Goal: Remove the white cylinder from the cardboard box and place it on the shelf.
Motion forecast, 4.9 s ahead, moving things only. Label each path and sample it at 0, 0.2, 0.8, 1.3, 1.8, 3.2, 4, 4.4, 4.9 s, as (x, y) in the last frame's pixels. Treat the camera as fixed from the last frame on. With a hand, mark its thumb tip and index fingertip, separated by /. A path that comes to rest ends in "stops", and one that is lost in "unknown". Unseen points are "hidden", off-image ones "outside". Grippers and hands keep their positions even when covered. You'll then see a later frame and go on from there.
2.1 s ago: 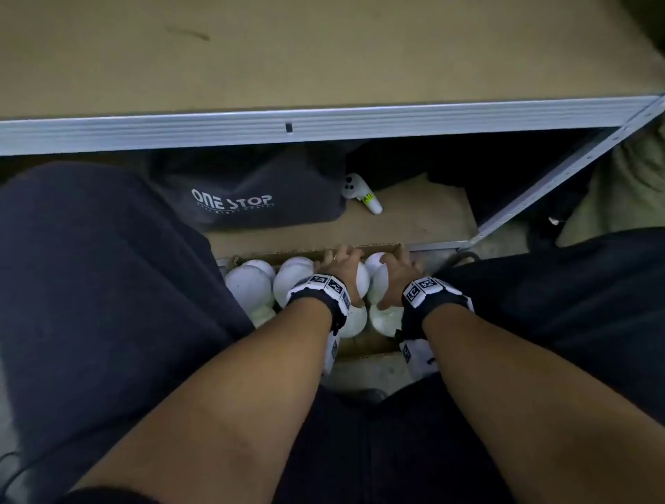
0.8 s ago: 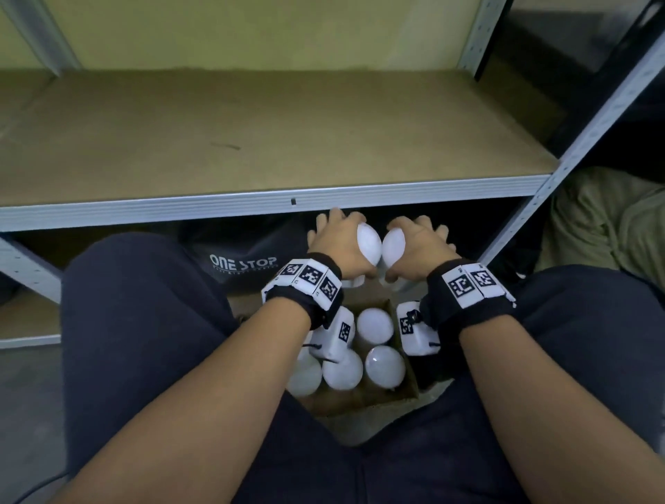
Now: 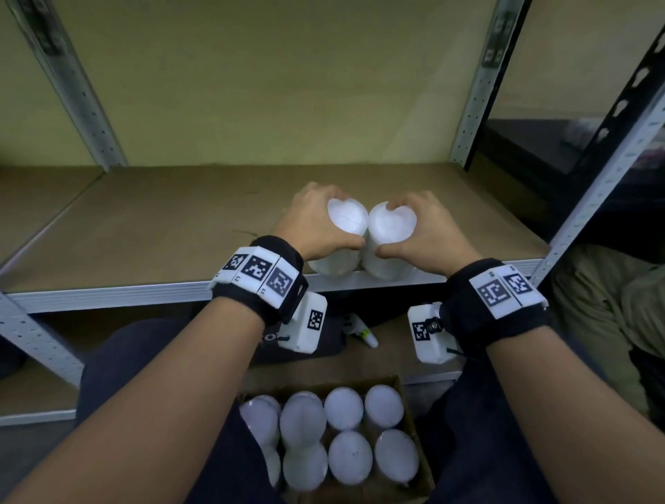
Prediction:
white cylinder: (342, 235) (338, 242) (337, 239) (337, 236) (348, 211) (366, 156) (354, 158) stops
white cylinder: (390, 239) (386, 242) (386, 239) (384, 237) (387, 213) (387, 159) (393, 156) stops
left hand: (365, 242)/(348, 201) (357, 244)/(344, 209) (357, 241)/(341, 208) (336, 229)/(336, 224) (347, 201)/(346, 194) (358, 146)/(363, 148) (335, 169)/(330, 152) (290, 248)/(284, 224) (247, 367)/(247, 341)
right hand: (373, 252)/(386, 211) (369, 246)/(379, 214) (374, 238)/(386, 206) (391, 229)/(387, 223) (391, 201)/(389, 197) (391, 143)/(392, 145) (370, 170)/(369, 158) (315, 240)/(315, 223) (272, 355)/(273, 337)

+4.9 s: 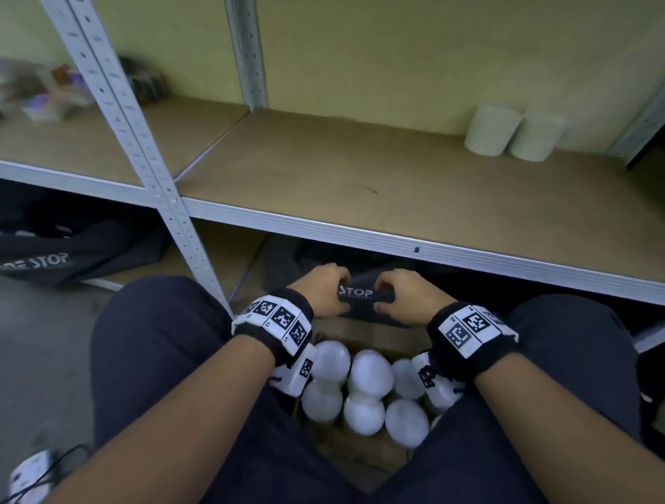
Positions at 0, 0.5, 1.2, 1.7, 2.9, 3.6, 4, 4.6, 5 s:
white cylinder: (329, 362) (333, 364) (339, 370) (350, 348) (403, 212) (409, 203) (410, 198) (423, 160) (422, 139)
white cylinder: (371, 374) (371, 373) (361, 375) (372, 354) (467, 214) (467, 210) (468, 206) (464, 165) (460, 142)
left hand: (349, 309)/(350, 287) (335, 360)/(334, 333) (330, 391)/(343, 348) (346, 366)/(357, 322) (427, 217)/(420, 178) (418, 204)/(419, 186) (405, 190)/(418, 186) (415, 145)/(426, 145) (412, 123)/(423, 125)
right hand: (373, 306)/(374, 290) (363, 360)/(367, 337) (365, 406)/(358, 357) (381, 370)/(375, 332) (453, 230)/(474, 187) (471, 213)/(476, 192) (486, 209)/(474, 202) (482, 159)/(472, 158) (471, 135)/(467, 135)

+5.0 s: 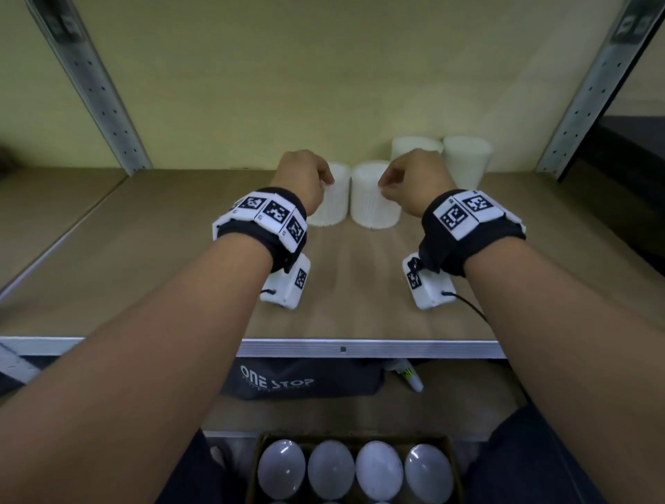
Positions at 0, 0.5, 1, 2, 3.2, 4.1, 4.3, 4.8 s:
white cylinder: (330, 194) (333, 171) (337, 164) (328, 158) stops
white cylinder: (374, 194) (371, 172) (369, 163) (375, 160) stops
white cylinder: outside outside outside outside outside outside (396, 499) (408, 432)
white cylinder: outside outside outside outside outside outside outside (457, 436)
left hand: (313, 179)/(328, 177) (319, 158)/(331, 151) (320, 152)/(332, 145) (402, 364)/(401, 335) outside outside/(398, 488) outside/(397, 469) (418, 500)/(419, 391)
right hand: (386, 183)/(382, 182) (381, 160)/(378, 159) (386, 155)/(377, 147) (440, 367)/(432, 338) outside/(422, 499) outside/(430, 498) outside/(429, 480) outside/(441, 403)

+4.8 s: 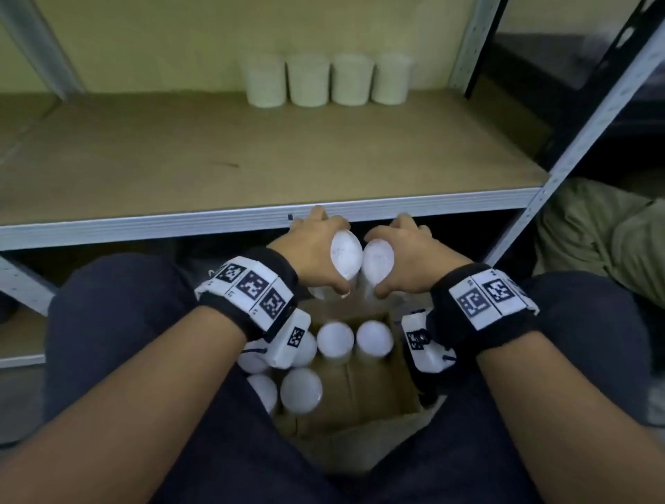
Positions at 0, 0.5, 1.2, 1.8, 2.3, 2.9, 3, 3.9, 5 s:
white cylinder: (342, 262) (275, 129) (236, 139) (231, 135) (184, 116) (159, 83) (159, 79) (167, 66) (164, 80)
white cylinder: (378, 267) (338, 130) (288, 132) (284, 129) (232, 110) (198, 78) (197, 76) (200, 63) (213, 80)
left hand: (348, 292)/(348, 234) (300, 161)/(287, 89) (259, 155)/(242, 116) (231, 143)/(243, 137) (179, 119)/(187, 114) (154, 80)/(159, 81) (153, 76)/(159, 78) (169, 70)/(166, 52) (244, 262)/(241, 242)
right hand: (376, 295)/(364, 241) (331, 168)/(323, 112) (277, 157)/(279, 125) (299, 145)/(293, 135) (248, 120)/(243, 113) (209, 82)/(208, 78) (207, 79)/(207, 76) (214, 69)/(213, 52) (272, 257)/(272, 244)

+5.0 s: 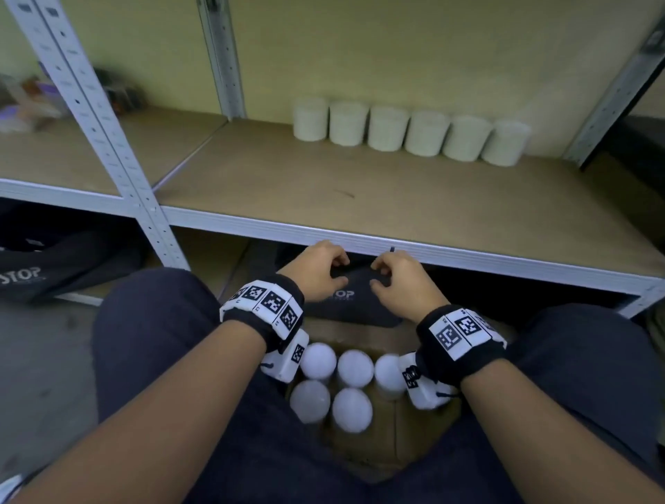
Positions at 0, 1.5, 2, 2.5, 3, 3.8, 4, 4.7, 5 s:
white cylinder: (310, 401) (323, 407) (334, 379) (356, 314) (392, 235) (400, 210) (401, 209) (416, 201) (444, 192)
white cylinder: (352, 410) (345, 411) (355, 390) (388, 322) (452, 239) (450, 215) (453, 215) (464, 209) (490, 200)
left hand: (349, 278)/(347, 261) (319, 409)/(319, 381) (332, 399)/(334, 359) (364, 339)/(364, 289) (408, 250)/(402, 196) (422, 217)/(409, 181) (423, 211)/(411, 175) (412, 192)/(423, 186) (438, 183)/(449, 179)
right hand: (372, 281)/(373, 269) (338, 427)/(342, 388) (355, 408)/(350, 372) (386, 346)/(377, 299) (441, 250)/(439, 201) (437, 215)/(446, 192) (440, 216)/(450, 191) (470, 207)/(470, 195) (497, 199)/(496, 189)

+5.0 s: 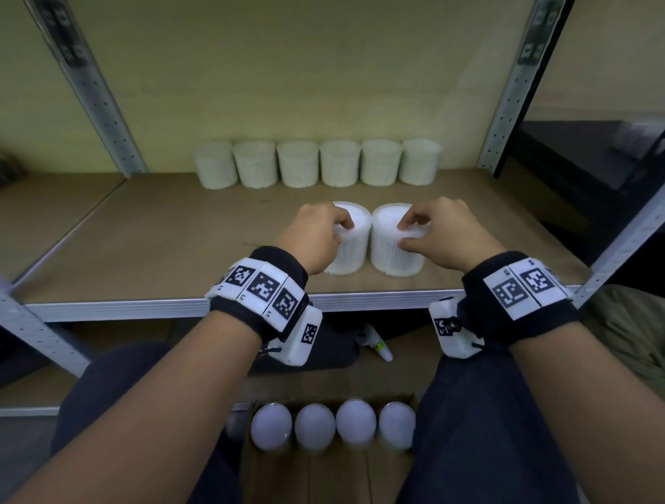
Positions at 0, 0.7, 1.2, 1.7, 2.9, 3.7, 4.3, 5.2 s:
white cylinder: (348, 237) (396, 200) (401, 181) (400, 176) (385, 219) stops
white cylinder: (396, 239) (438, 199) (436, 175) (431, 169) (423, 226) stops
white cylinder: (355, 422) (355, 422) (355, 422) (355, 422) (355, 422) (366, 421) (364, 426) (369, 397)
white cylinder: (397, 425) (397, 425) (397, 425) (397, 425) (397, 425) (392, 425) (393, 429) (400, 403)
left hand: (337, 230)/(351, 222) (384, 197)/(396, 190) (389, 178)/(401, 171) (388, 174)/(402, 166) (387, 357)/(384, 346) (366, 432)/(367, 404) (358, 440)/(371, 402) (370, 427)/(373, 380)
right hand: (402, 238)/(401, 225) (438, 208)/(442, 198) (437, 185)/(440, 175) (438, 175)/(438, 167) (415, 352)/(419, 347) (390, 418)/(397, 403) (395, 442)/(391, 407) (396, 421)/(404, 385)

